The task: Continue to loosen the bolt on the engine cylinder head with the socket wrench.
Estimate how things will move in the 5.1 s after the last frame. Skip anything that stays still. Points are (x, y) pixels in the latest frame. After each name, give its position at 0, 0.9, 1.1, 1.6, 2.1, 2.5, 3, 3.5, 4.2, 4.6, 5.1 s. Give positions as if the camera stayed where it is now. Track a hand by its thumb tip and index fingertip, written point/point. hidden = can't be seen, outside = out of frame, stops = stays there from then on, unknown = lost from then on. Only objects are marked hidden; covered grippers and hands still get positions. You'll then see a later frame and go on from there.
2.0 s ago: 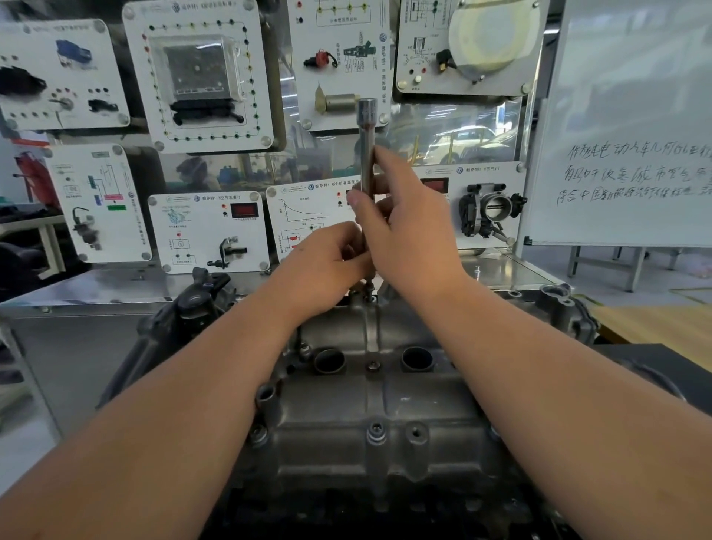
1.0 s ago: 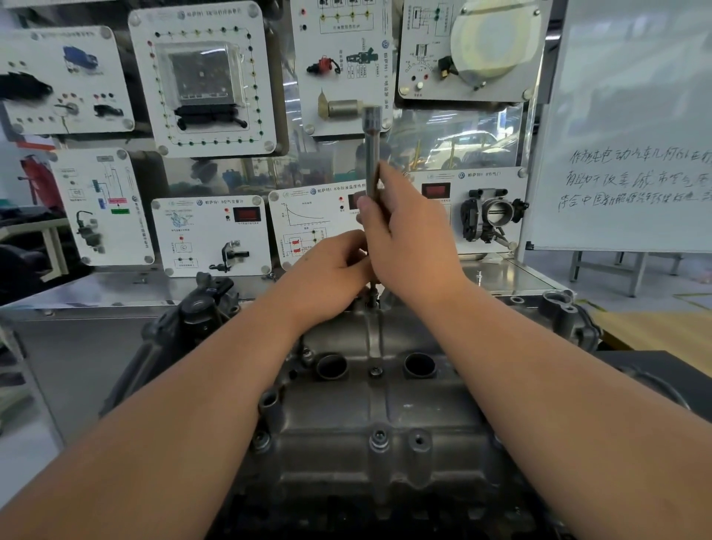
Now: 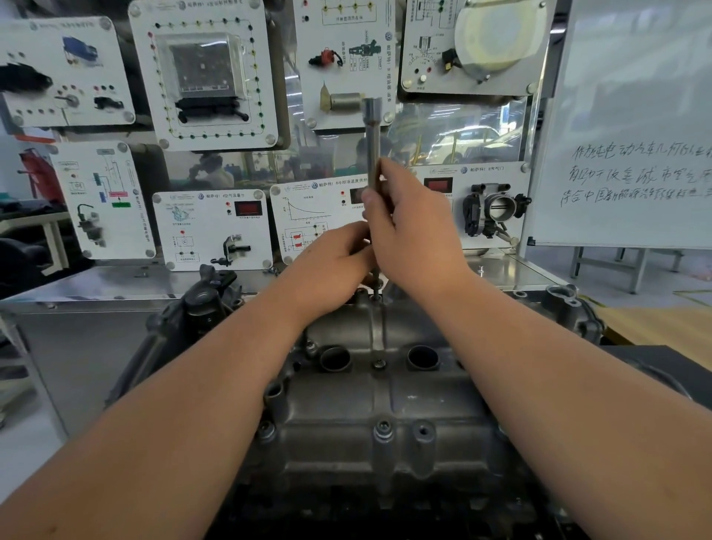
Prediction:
right hand: (368, 191)/(366, 173) (367, 184)/(372, 151) (362, 186)/(383, 135) (364, 185)/(375, 161) (370, 184)/(374, 154) (370, 190)/(369, 183) (369, 187)/(373, 158) (366, 188)/(384, 140) (373, 184)/(383, 141) (378, 184)/(379, 157) (366, 186)/(389, 127)

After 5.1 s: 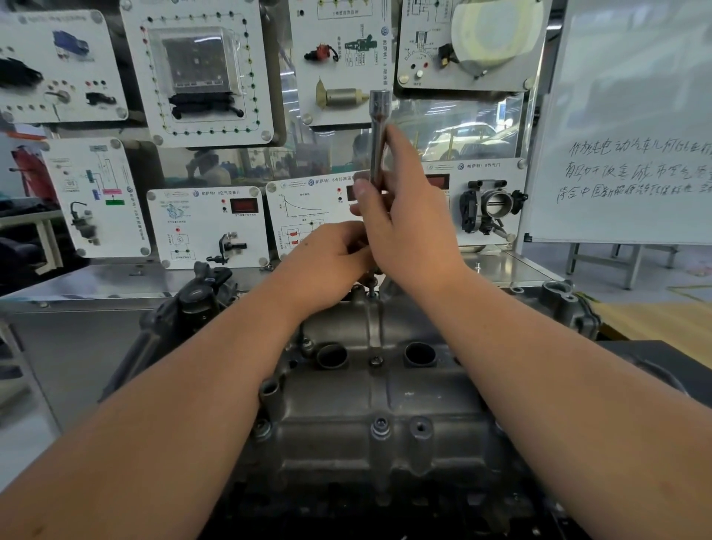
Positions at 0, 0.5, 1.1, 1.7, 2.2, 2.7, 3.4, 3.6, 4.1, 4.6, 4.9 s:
left hand: (384, 249)/(392, 255) (375, 253)/(373, 254) (383, 243)/(387, 255) (382, 250)/(386, 262) (382, 248)/(390, 257) (380, 248)/(382, 257) (380, 245)/(386, 255) (386, 248)/(381, 256) (386, 251)/(376, 254) (381, 254)/(376, 256) (383, 251)/(381, 258)
right hand: (362, 181)/(384, 122) (358, 184)/(373, 139) (365, 181)/(369, 159) (365, 183)/(371, 142) (366, 184)/(376, 134) (364, 184)/(388, 124) (371, 178)/(374, 155) (364, 178)/(384, 133) (362, 176)/(386, 121) (365, 180)/(373, 143) (358, 184)/(377, 130)

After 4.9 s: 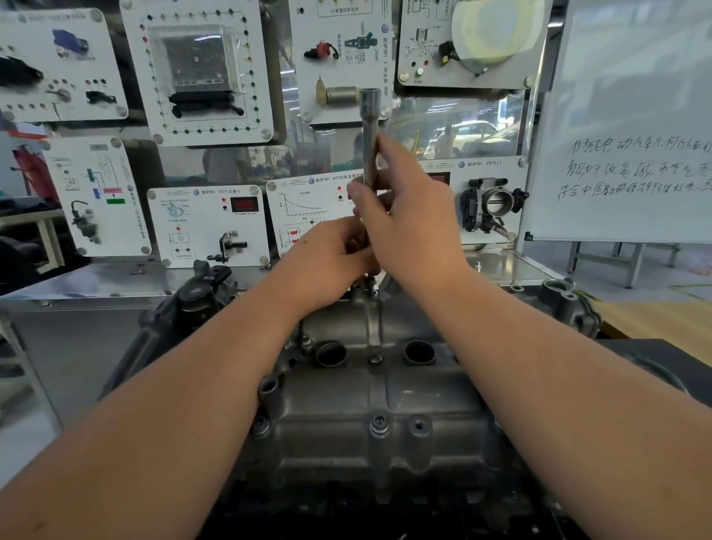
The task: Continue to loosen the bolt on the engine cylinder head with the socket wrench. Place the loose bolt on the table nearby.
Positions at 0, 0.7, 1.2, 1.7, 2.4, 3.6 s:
steel socket wrench extension bar: (369, 179) (369, 180) (369, 179) (300, 169) (304, 183) hidden
left hand: (383, 250)/(380, 256) (380, 245)/(389, 256) (373, 242)/(378, 266) (341, 202)/(347, 228) (339, 204)/(343, 234) unknown
right hand: (358, 182)/(377, 127) (356, 184)/(372, 135) (363, 184)/(360, 155) (369, 232)/(367, 239) (378, 268)/(364, 269) unknown

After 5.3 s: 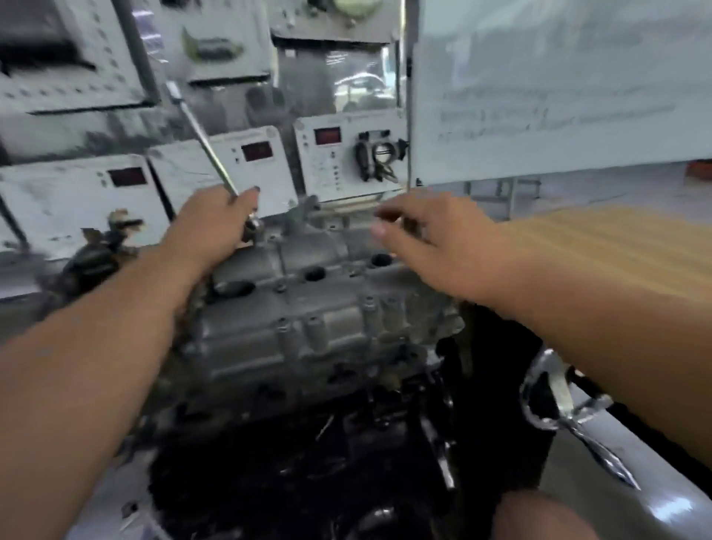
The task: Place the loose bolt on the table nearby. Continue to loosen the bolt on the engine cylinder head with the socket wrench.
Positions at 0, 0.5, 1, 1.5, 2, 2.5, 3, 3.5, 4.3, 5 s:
steel socket wrench extension bar: hidden (192, 137) (174, 154) (174, 158) (180, 160) (178, 158) stops

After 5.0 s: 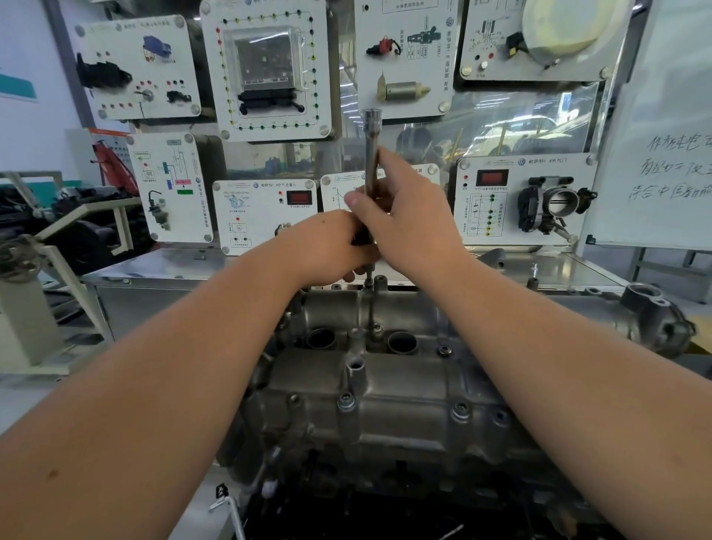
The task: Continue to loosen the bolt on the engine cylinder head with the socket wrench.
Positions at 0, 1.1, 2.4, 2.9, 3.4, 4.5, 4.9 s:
left hand: (382, 245)/(383, 254) (379, 244)/(375, 256) (377, 243)/(381, 254) (376, 244)/(381, 252) (375, 248)/(375, 256) (380, 250)/(371, 260) (382, 251)/(370, 264)
right hand: (357, 190)/(357, 157) (362, 188)/(364, 148) (363, 192)/(363, 154) (365, 190)/(363, 178) (356, 191)/(357, 160) (356, 194)/(365, 196) (355, 193)/(360, 184)

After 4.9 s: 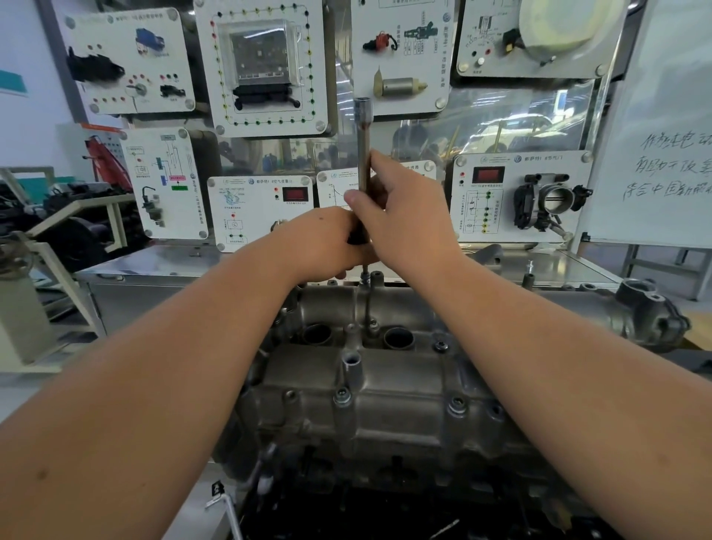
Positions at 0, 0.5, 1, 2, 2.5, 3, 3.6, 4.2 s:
left hand: (378, 246)/(366, 259) (374, 238)/(372, 251) (375, 239)/(374, 249) (374, 236)/(381, 248) stops
right hand: (351, 188)/(357, 179) (356, 183)/(358, 176) (356, 186)/(360, 190) (362, 189)/(366, 189) (357, 188)/(359, 141) (356, 188)/(363, 149) (359, 184)/(363, 147) (357, 185)/(367, 142)

